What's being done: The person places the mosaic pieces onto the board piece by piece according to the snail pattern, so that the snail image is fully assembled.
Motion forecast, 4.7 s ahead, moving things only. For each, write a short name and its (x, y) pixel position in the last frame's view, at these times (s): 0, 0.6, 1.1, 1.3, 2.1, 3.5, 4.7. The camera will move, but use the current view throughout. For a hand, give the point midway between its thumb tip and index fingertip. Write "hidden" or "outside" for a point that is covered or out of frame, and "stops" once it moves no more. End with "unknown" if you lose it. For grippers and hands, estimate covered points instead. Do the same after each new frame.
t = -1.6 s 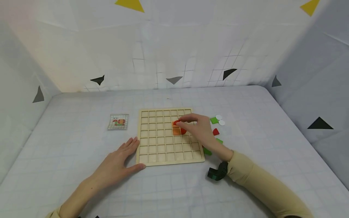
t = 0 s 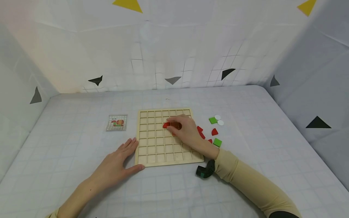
right hand: (171, 125) (171, 125) (171, 125) (171, 124) (204, 118) (203, 130) (204, 129)

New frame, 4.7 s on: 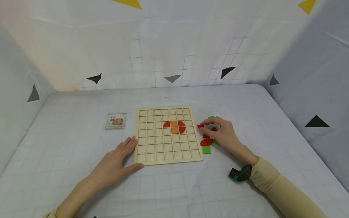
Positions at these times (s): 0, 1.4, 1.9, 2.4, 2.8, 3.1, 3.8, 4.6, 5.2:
red quarter-circle tile: (200, 127) (167, 130) stops
right hand: (204, 128) (170, 131) (171, 131) (171, 130) (172, 130) (172, 130) (197, 127) (219, 129) (218, 130)

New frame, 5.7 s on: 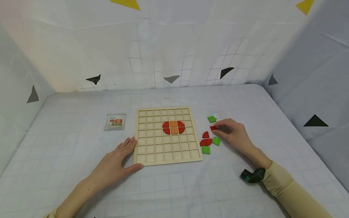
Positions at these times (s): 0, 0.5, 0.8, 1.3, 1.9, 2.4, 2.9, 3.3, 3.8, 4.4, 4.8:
red quarter-circle tile: (213, 128) (214, 128) (211, 124) (190, 125) (184, 135) (183, 137) stops
right hand: (218, 130) (218, 130) (215, 126) (194, 126) (187, 137) (186, 139) (187, 138) (187, 138) (186, 139) (195, 130) (217, 122)

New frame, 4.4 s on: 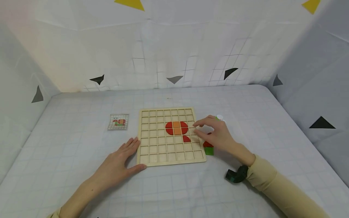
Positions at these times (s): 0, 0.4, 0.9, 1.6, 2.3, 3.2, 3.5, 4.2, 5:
green square tile: (215, 120) (215, 120) (215, 120) (215, 123) (215, 121) (182, 130) (180, 133) (178, 138) (178, 139)
right hand: (199, 131) (220, 123) (222, 122) (222, 124) (222, 122) (189, 130) (186, 134) (184, 139) (184, 140)

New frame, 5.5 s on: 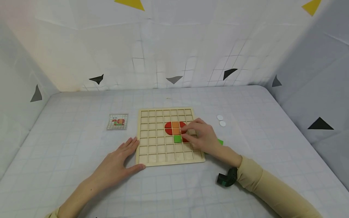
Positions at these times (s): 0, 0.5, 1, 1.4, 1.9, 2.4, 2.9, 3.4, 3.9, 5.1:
green square tile: (220, 142) (220, 142) (220, 142) (218, 142) (217, 138) (215, 137) (210, 134) (188, 134) (170, 137) (169, 140)
right hand: (186, 134) (208, 128) (220, 139) (219, 141) (220, 138) (221, 137) (216, 135) (194, 134) (174, 138) (174, 141)

